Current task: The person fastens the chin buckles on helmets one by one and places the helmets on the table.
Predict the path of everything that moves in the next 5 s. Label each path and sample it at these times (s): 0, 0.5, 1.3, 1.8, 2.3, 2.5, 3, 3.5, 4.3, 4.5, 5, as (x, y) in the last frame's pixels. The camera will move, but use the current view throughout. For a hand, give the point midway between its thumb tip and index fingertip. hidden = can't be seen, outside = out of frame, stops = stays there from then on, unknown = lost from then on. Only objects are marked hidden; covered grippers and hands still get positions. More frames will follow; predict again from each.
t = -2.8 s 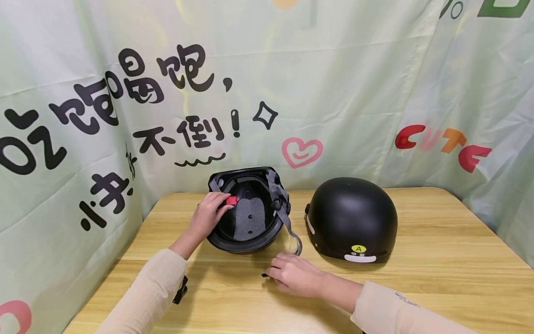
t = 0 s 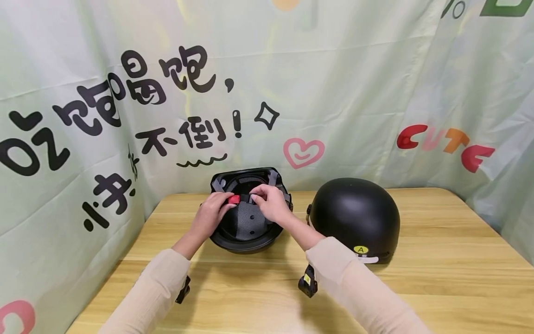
left hand: (238, 201) (240, 201) (241, 201) (243, 201) (244, 203) (244, 203) (244, 203) (244, 206) (243, 208) stops
right hand: (254, 196) (256, 196) (258, 196) (255, 199) (257, 200) (256, 199) (256, 204) (256, 206) stops

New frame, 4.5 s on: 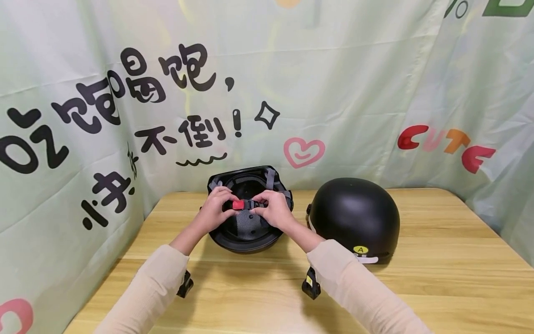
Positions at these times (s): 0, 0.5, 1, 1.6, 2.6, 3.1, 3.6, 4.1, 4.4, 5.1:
left hand: (243, 208) (244, 210) (245, 211) (242, 205) (221, 180) (223, 179) (224, 177) (216, 182) (220, 181) (226, 180)
right hand: (254, 208) (253, 209) (253, 211) (265, 197) (284, 176) (283, 179) (283, 177) (282, 182) (286, 180) (288, 170)

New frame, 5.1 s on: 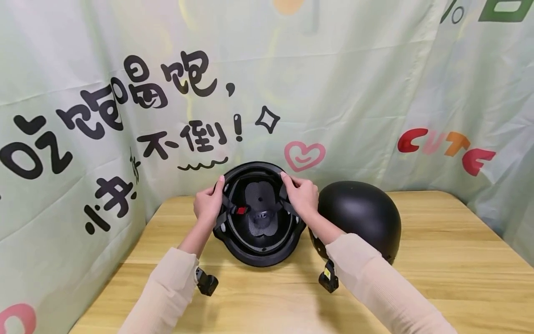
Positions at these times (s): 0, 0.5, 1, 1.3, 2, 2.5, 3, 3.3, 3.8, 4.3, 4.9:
black helmet with red chin buckle: (259, 213) (258, 204) (255, 196) (252, 192) (252, 189) (250, 191) (254, 192) (252, 201) (252, 216) (254, 227) (257, 233)
left hand: (227, 184) (224, 181) (219, 185) (215, 187) (213, 190) (211, 187) (215, 194) (213, 207) (214, 222) (219, 232) (226, 244)
right hand: (288, 173) (292, 176) (290, 179) (285, 180) (290, 181) (289, 186) (291, 196) (291, 206) (291, 223) (294, 238) (296, 243)

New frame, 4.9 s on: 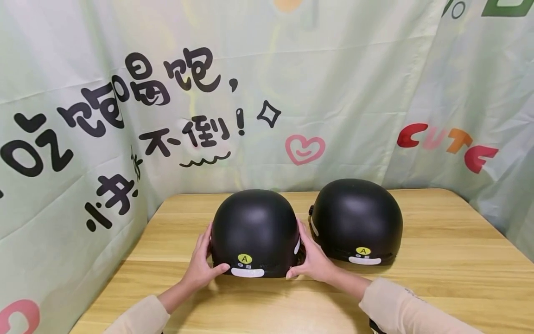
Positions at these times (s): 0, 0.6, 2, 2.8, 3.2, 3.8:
black helmet with red chin buckle: (256, 234) (257, 240) (258, 227) (259, 225) (259, 225) (258, 218)
left hand: (226, 244) (228, 253) (232, 238) (234, 237) (233, 237) (233, 231)
right hand: (296, 245) (296, 253) (294, 255) (292, 257) (296, 248) (294, 238)

